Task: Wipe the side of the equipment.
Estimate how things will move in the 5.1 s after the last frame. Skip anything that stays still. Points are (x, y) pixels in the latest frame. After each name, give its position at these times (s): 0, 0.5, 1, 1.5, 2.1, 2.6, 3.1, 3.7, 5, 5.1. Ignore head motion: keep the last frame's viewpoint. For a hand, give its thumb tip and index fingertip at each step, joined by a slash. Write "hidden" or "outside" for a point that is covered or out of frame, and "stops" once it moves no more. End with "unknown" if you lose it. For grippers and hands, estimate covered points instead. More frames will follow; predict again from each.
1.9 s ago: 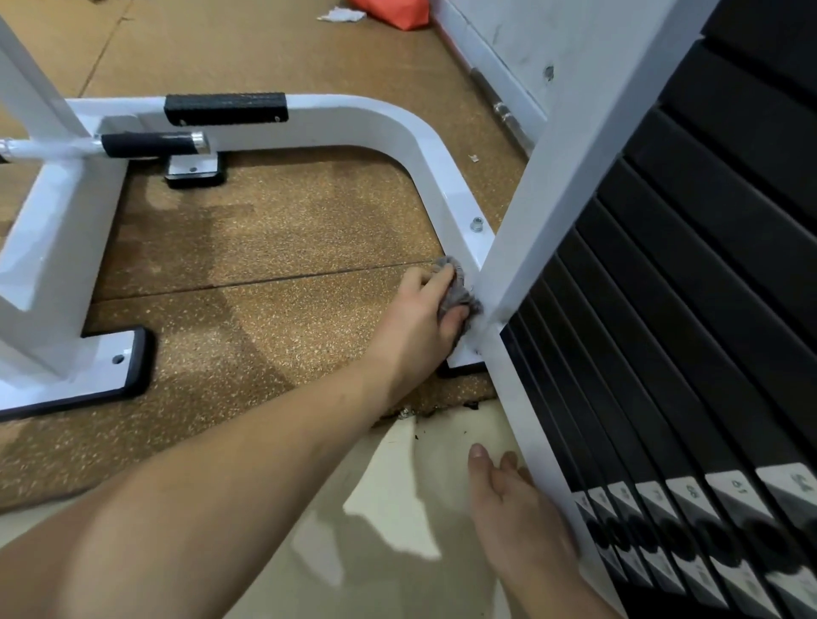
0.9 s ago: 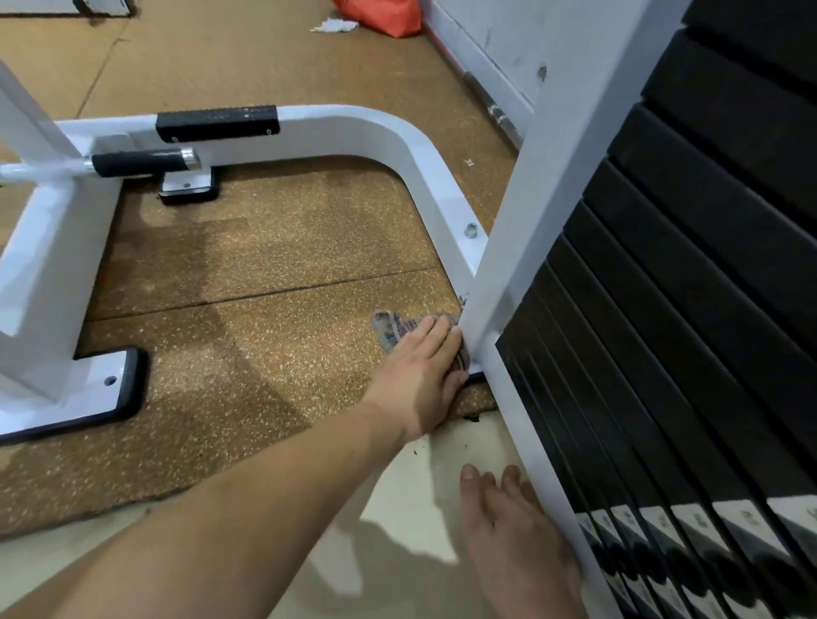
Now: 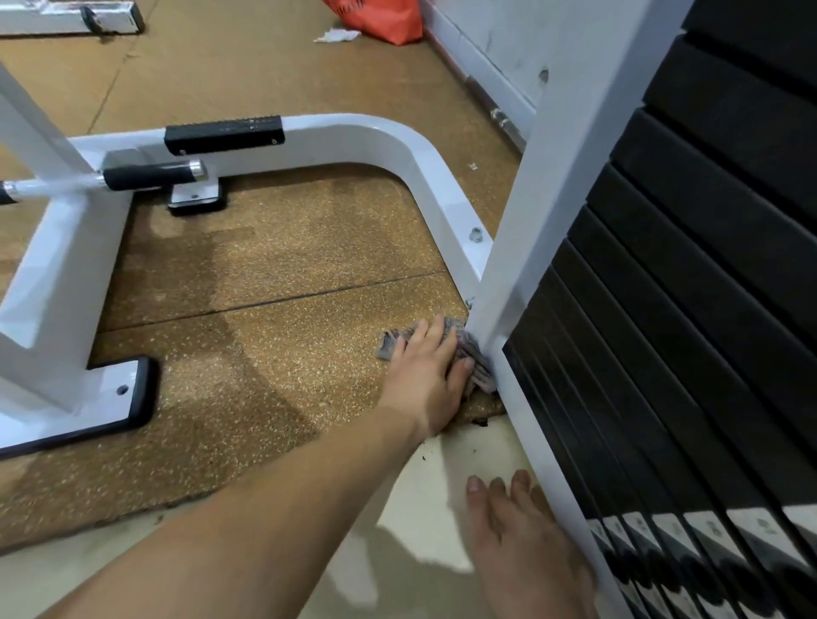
grey striped cleaning cloth: (457, 345) (456, 363) (476, 391) (527, 436) (536, 446) (526, 412) (539, 463) (569, 522) (506, 602) (529, 574)
left hand: (464, 351)/(453, 313) (461, 388)/(459, 371) (474, 398)/(476, 396) (542, 456)/(538, 404) (537, 445)/(521, 379) (526, 426)/(508, 364) (552, 476)/(528, 407) (562, 534)/(556, 465) (496, 613)/(521, 591) (517, 577)/(543, 564)
right hand: (507, 478)/(504, 458) (484, 471)/(493, 465) (491, 556)/(499, 529) (462, 617)/(517, 531) outside/(506, 534) outside/(511, 544) outside/(500, 548) outside/(516, 547) outside outside

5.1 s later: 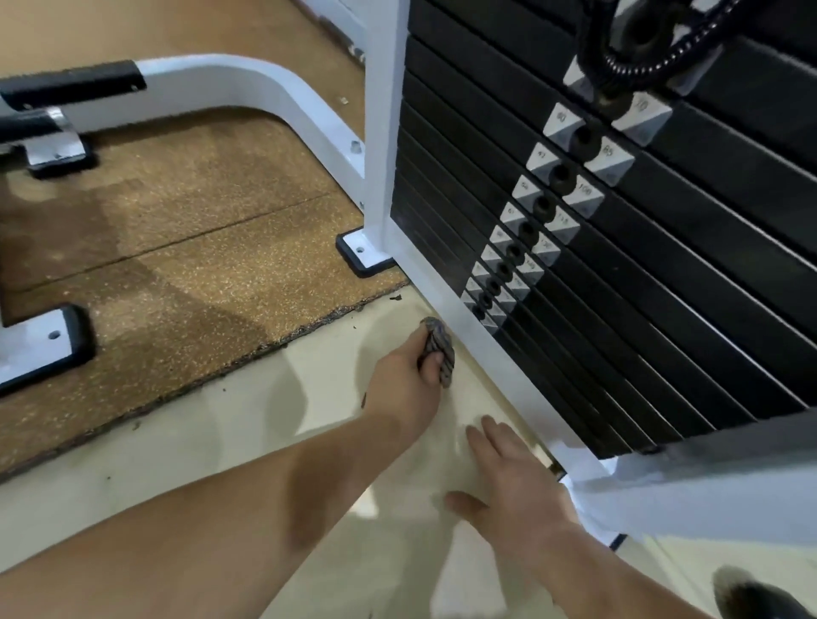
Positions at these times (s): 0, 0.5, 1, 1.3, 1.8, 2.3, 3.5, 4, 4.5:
grey striped cleaning cloth: (437, 347) (456, 326) (451, 313) (471, 338) (452, 309) (480, 353) (543, 499) (563, 523) (594, 474)
left hand: (429, 352)/(444, 339) (465, 331)/(445, 292) (458, 314)/(433, 279) (464, 341)/(450, 305) (454, 319)/(441, 295) (478, 358)/(466, 336) (566, 575)/(588, 553) (548, 572)/(578, 570) (586, 474)/(604, 469)
right hand: (448, 478)/(475, 410) (450, 485)/(477, 405) (453, 484)/(477, 404) (451, 489)/(474, 408) (451, 488)/(476, 411) (466, 483)/(484, 461) (591, 605)/(623, 537) (594, 597)/(623, 535) (614, 554)/(615, 542)

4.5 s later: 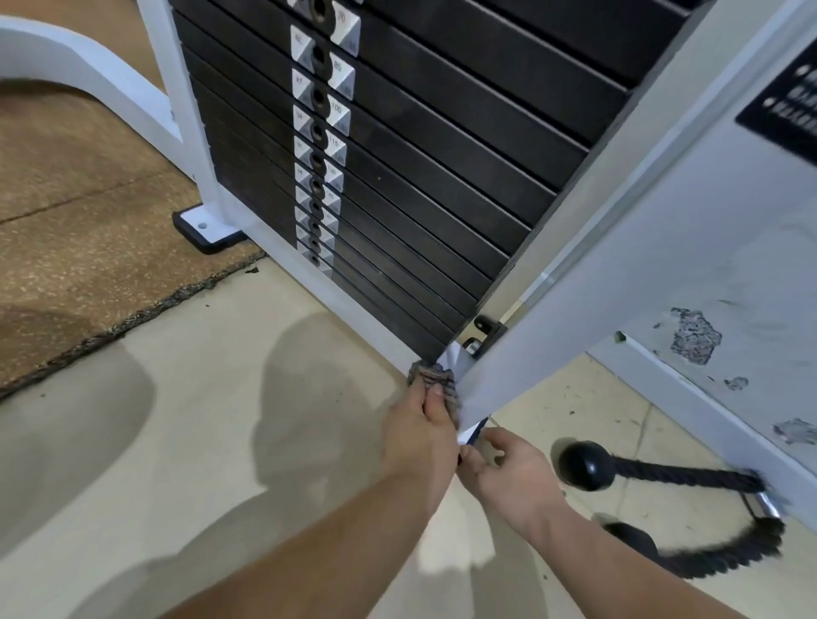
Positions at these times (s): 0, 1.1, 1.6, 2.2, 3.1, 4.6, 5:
grey striped cleaning cloth: (437, 384) (472, 397) (494, 381) (537, 329) (538, 316) hidden (530, 337)
left hand: (429, 385)/(445, 378) (465, 401)/(491, 405) (490, 385)/(513, 391) (523, 320)/(546, 319) (523, 311)/(527, 299) unknown
right hand: (466, 448)/(468, 440) (513, 402)/(529, 457) (541, 388)/(498, 433) (659, 265)/(707, 218) (758, 196)/(814, 213) (766, 213)/(690, 226) (753, 220)/(663, 244)

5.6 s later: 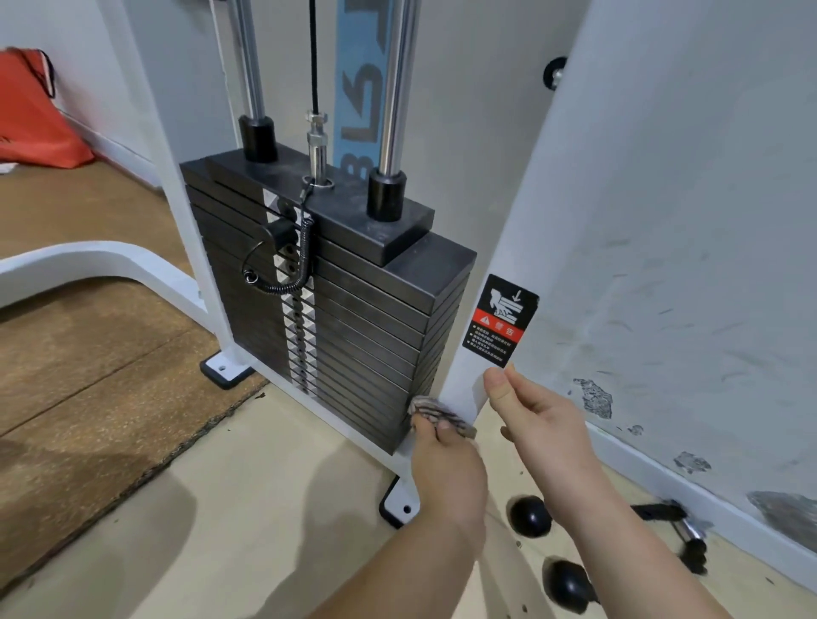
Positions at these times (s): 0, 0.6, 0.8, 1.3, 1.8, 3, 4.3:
grey striped cleaning cloth: (442, 413) (496, 319) (489, 337) (511, 297) (549, 247) (532, 205) (534, 193)
left hand: (441, 417)/(427, 394) (499, 349)/(498, 292) (483, 363)/(501, 323) (497, 322)/(507, 255) (525, 275)/(514, 202) (527, 236)/(554, 163) (516, 158)/(541, 135)
right hand: (490, 372)/(480, 375) (541, 316)/(524, 308) (537, 320)/(533, 303) (556, 302)/(560, 275) (599, 258)/(564, 241) (572, 183)/(614, 152) (582, 185)/(566, 193)

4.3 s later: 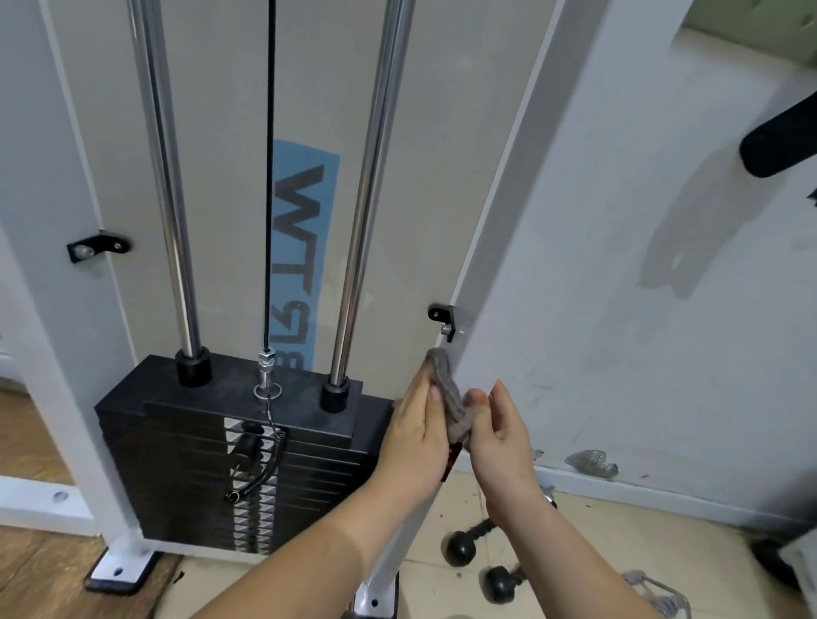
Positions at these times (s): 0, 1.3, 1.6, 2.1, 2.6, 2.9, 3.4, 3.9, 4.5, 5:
grey striped cleaning cloth: (449, 396) (460, 392) (477, 336) (487, 320) (483, 333) (508, 282) (492, 312) (513, 283) (538, 224) (536, 222)
left hand: (437, 382)/(438, 352) (464, 398)/(446, 343) (480, 388)/(485, 321) (499, 341)/(483, 276) (493, 345)/(474, 283) (516, 297)/(495, 228) (497, 322)/(476, 262) (507, 254)/(501, 218) (544, 226)/(513, 158) (541, 232)/(509, 159)
right hand: (473, 390)/(462, 387) (480, 384)/(474, 374) (541, 276)/(520, 276) (534, 287)/(521, 289) (534, 286)/(527, 276) (536, 287)/(512, 290) (533, 289)/(514, 300) (540, 285)/(508, 283) (539, 288)/(509, 276) (536, 287)/(508, 286)

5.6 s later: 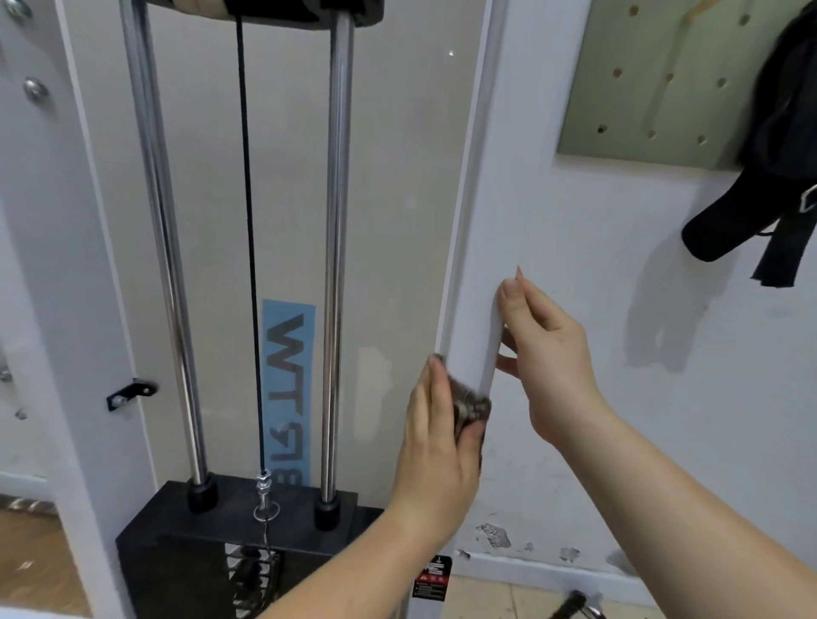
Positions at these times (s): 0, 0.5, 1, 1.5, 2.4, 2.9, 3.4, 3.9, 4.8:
grey striped cleaning cloth: (467, 403) (479, 353) (491, 278) (517, 72) outside outside outside outside outside
left hand: (479, 417)/(436, 357) (485, 368)/(444, 306) (496, 285)/(434, 223) (527, 62)/(453, 59) outside outside outside outside outside
right hand: (506, 281)/(498, 266) (507, 282)/(496, 268) (553, 154)/(508, 211) outside/(537, 83) outside/(528, 32) outside/(534, 24) outside/(532, 41) outside outside

